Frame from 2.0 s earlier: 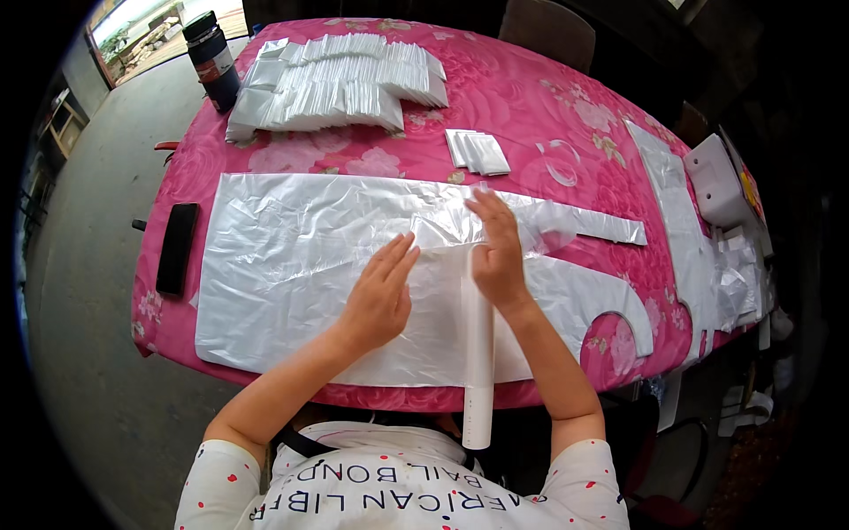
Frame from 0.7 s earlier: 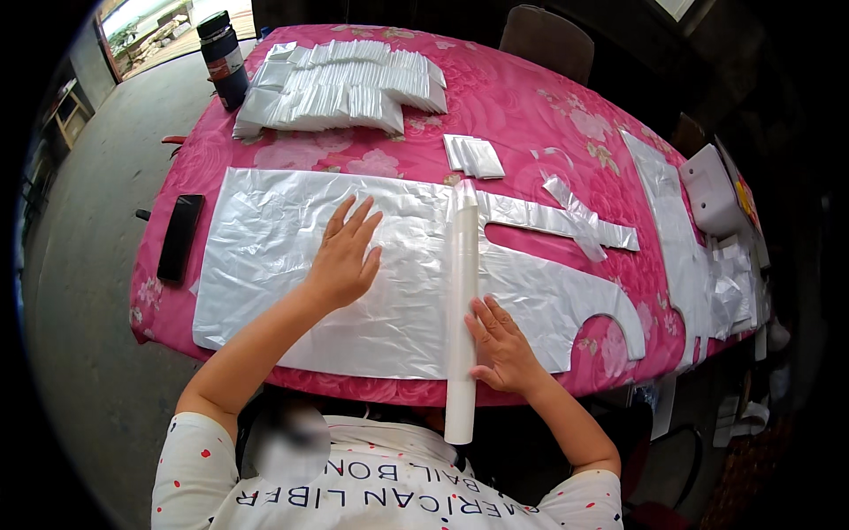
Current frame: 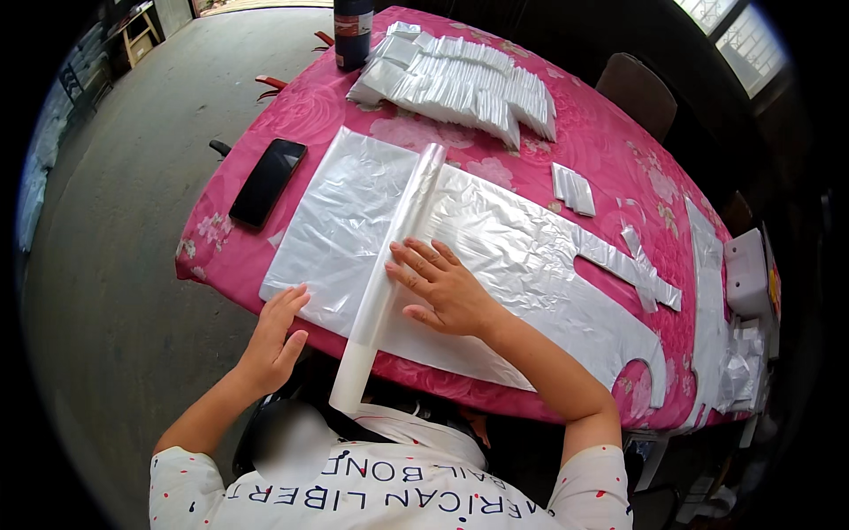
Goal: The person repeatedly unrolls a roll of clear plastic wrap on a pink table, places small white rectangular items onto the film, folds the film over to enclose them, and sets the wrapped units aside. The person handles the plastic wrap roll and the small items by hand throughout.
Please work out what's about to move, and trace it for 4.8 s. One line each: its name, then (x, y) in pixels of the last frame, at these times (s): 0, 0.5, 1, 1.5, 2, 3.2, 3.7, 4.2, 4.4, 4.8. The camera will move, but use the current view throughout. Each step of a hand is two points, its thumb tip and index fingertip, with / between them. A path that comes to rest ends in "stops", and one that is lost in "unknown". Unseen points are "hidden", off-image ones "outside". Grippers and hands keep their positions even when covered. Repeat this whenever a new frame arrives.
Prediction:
white plastic tube: (387, 276) (310, 242) (383, 237) (428, 277) (400, 327) (441, 373) (476, 314) (478, 331) (572, 290) (499, 351)
thin white plastic apron: (361, 245) (326, 215) (400, 214) (439, 254) (423, 293) (487, 293) (490, 275) (484, 282) (475, 295) (473, 301)
left hand: (304, 334)/(306, 296) (302, 365)/(273, 312) (362, 385)/(367, 351) (388, 353)/(386, 342) (354, 386)/(369, 384) (357, 385)/(370, 354) (439, 392)/(461, 339) (440, 408)/(465, 364) (434, 406)/(468, 369) (430, 394)/(464, 384)
right hand: (402, 308)/(392, 265) (287, 223)/(300, 179) (370, 217)/(385, 192) (394, 280)/(405, 261) (516, 231)/(508, 229) (563, 238)/(560, 242) (525, 235)/(524, 239) (485, 354)/(487, 317) (567, 314)/(580, 283) (510, 368)/(505, 339)

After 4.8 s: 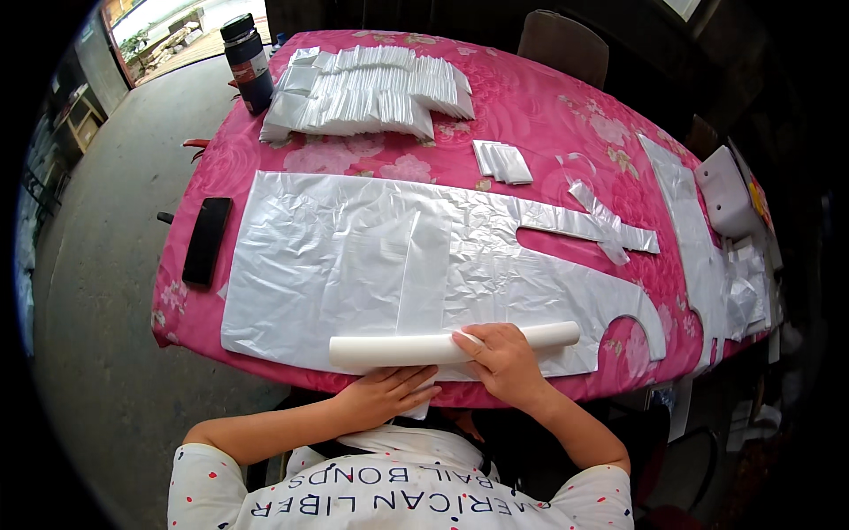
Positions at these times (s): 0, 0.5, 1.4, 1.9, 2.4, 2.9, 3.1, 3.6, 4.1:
white plastic tube: (456, 347) (452, 219) stops
left hand: (405, 403)/(435, 387) (400, 407)/(431, 388) (410, 334)/(403, 296) (421, 358)/(421, 306) (408, 326)/(424, 299) (401, 341)/(405, 311) (407, 308)/(392, 269) (438, 333)/(445, 286) (454, 342)/(430, 270)
right hand: (475, 361)/(458, 334) (469, 232)/(455, 202) (438, 314)/(437, 325) (437, 320)/(447, 304) (448, 307)/(436, 289) (443, 328)/(444, 322) (441, 302)/(445, 318) (443, 297)/(450, 317) (449, 323)/(458, 312)

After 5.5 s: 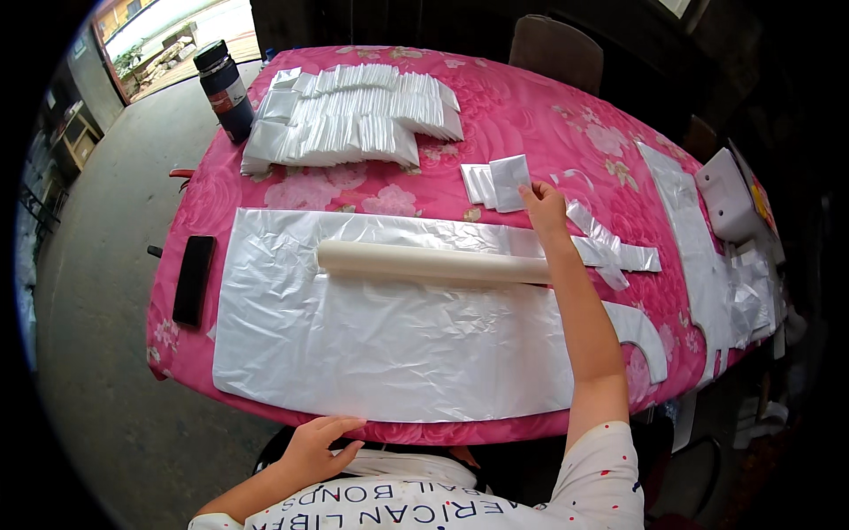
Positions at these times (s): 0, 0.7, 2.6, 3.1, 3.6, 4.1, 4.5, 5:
white plastic tube: (444, 265) (461, 313) (499, 350) (495, 355) stops
thin white plastic apron: (405, 325) (405, 325) (428, 320) (406, 314) (409, 311) (407, 310) stops
left hand: (361, 445)/(362, 423) (419, 414)/(427, 367) (523, 383)/(516, 348) (275, 322)/(279, 303) (473, 362)/(480, 321) stops
right hand: (517, 187)/(519, 185) (492, 372)/(501, 329) (498, 400)/(507, 388) (488, 444)/(519, 415) (487, 453)/(499, 443) (494, 278)/(490, 304) (582, 232)/(576, 218) (518, 210)/(490, 191)

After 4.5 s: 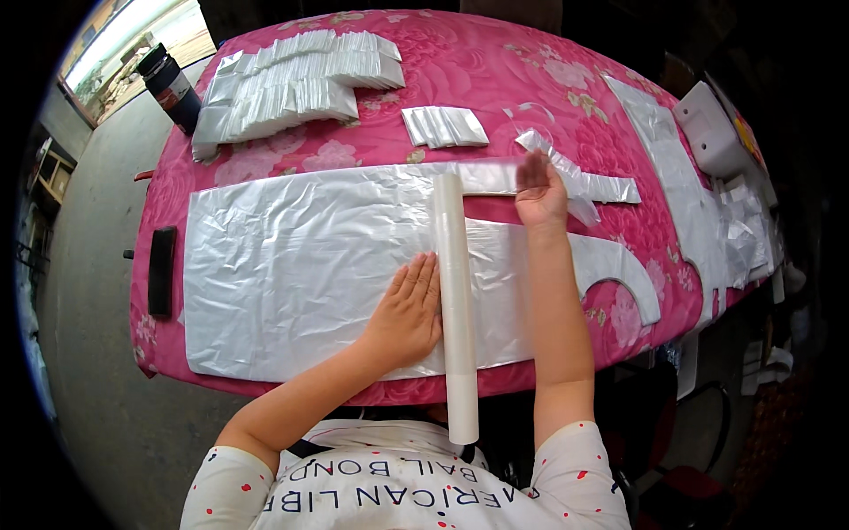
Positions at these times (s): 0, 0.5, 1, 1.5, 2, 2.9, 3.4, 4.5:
white plastic tube: (456, 305) (456, 305) (456, 305) (456, 302) (321, 296) (215, 313) (253, 307) (313, 369)
thin white plastic apron: (371, 269) (360, 268) (311, 268) (319, 274) (266, 283) (208, 275) (244, 273) (311, 333)
left hand: (437, 313)/(437, 266) (442, 314)/(440, 269) (438, 308)/(437, 263) (401, 197)/(432, 213) (208, 281)/(238, 272) (248, 414)/(237, 385) (250, 436)/(287, 409) (286, 429)/(313, 430)
right hand: (551, 166)/(542, 152) (441, 132)/(411, 118) (225, 361)/(208, 316) (471, 316)/(467, 280) (270, 463)/(236, 423) (196, 302)/(203, 246) (217, 275)/(239, 245) (342, 258)/(353, 257)

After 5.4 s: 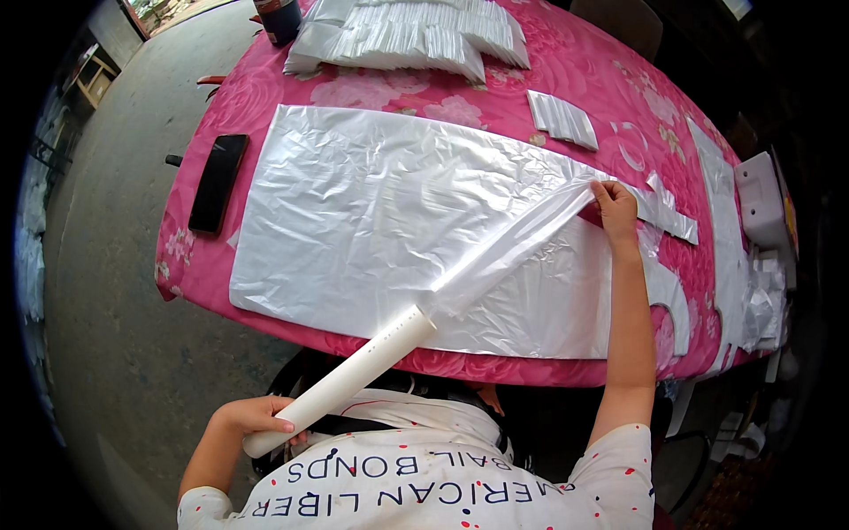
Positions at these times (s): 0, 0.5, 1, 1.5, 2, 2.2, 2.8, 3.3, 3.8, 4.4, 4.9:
white plastic tube: (342, 382) (419, 326) (442, 270) (440, 290) (606, 241) (578, 245) (564, 241) (465, 297) (496, 176) stops
thin white plastic apron: (511, 249) (469, 239) (466, 231) (460, 239) (464, 251) (467, 251) (464, 258) (469, 261) (463, 278) (468, 285) (469, 300)
left hand: (292, 430)/(311, 423) (359, 341)/(377, 303) (411, 375)/(436, 319) (435, 384)/(452, 333) (447, 360)/(449, 292) (447, 331)/(447, 273) (429, 383)/(466, 333) (452, 372)/(481, 347) (439, 381)/(471, 363) (431, 363)/(464, 352) (429, 348)/(460, 316)
right hand: (592, 182)/(592, 191) (542, 167)/(544, 173) (519, 165)/(518, 166) (461, 320)/(453, 279) (606, 277)/(623, 251) (586, 297)/(605, 268) (571, 275)/(585, 240) (495, 315)/(483, 283) (519, 198)/(514, 166) (472, 351)/(456, 319) (482, 341)/(471, 322)

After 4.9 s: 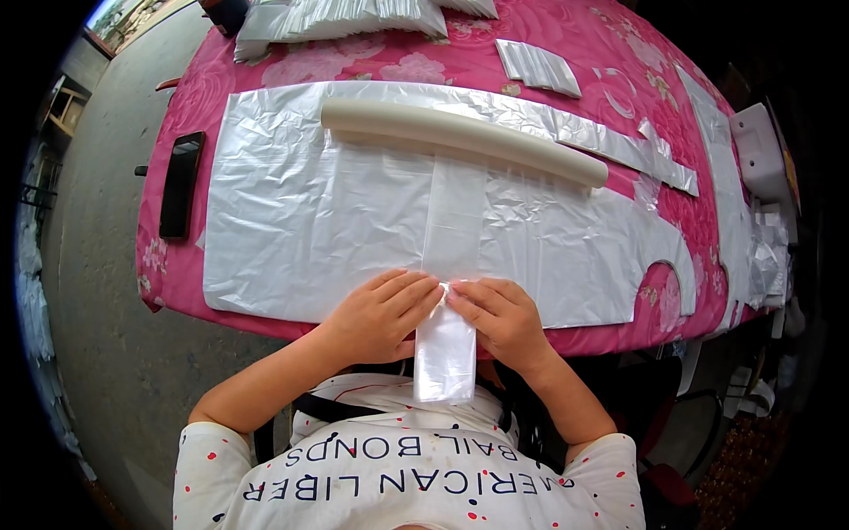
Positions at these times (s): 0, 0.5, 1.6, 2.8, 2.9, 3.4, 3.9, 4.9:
thin white plastic apron: (451, 272) (455, 226) (457, 223) (467, 234) (466, 232) (456, 229) (433, 230) (568, 82)
left hand: (413, 328)/(442, 291) (435, 280)/(430, 212) (427, 269)/(448, 234) (465, 234)/(455, 170) (476, 253)/(454, 183) (471, 262)/(442, 181) (357, 361)/(369, 352) (376, 365)/(385, 344)
right hand: (470, 316)/(455, 296) (462, 244)/(471, 266) (484, 269)/(462, 228) (469, 231)/(473, 250) (470, 233)/(474, 250) (494, 259)/(508, 248) (367, 266)/(375, 209) (574, 89)/(580, 91)

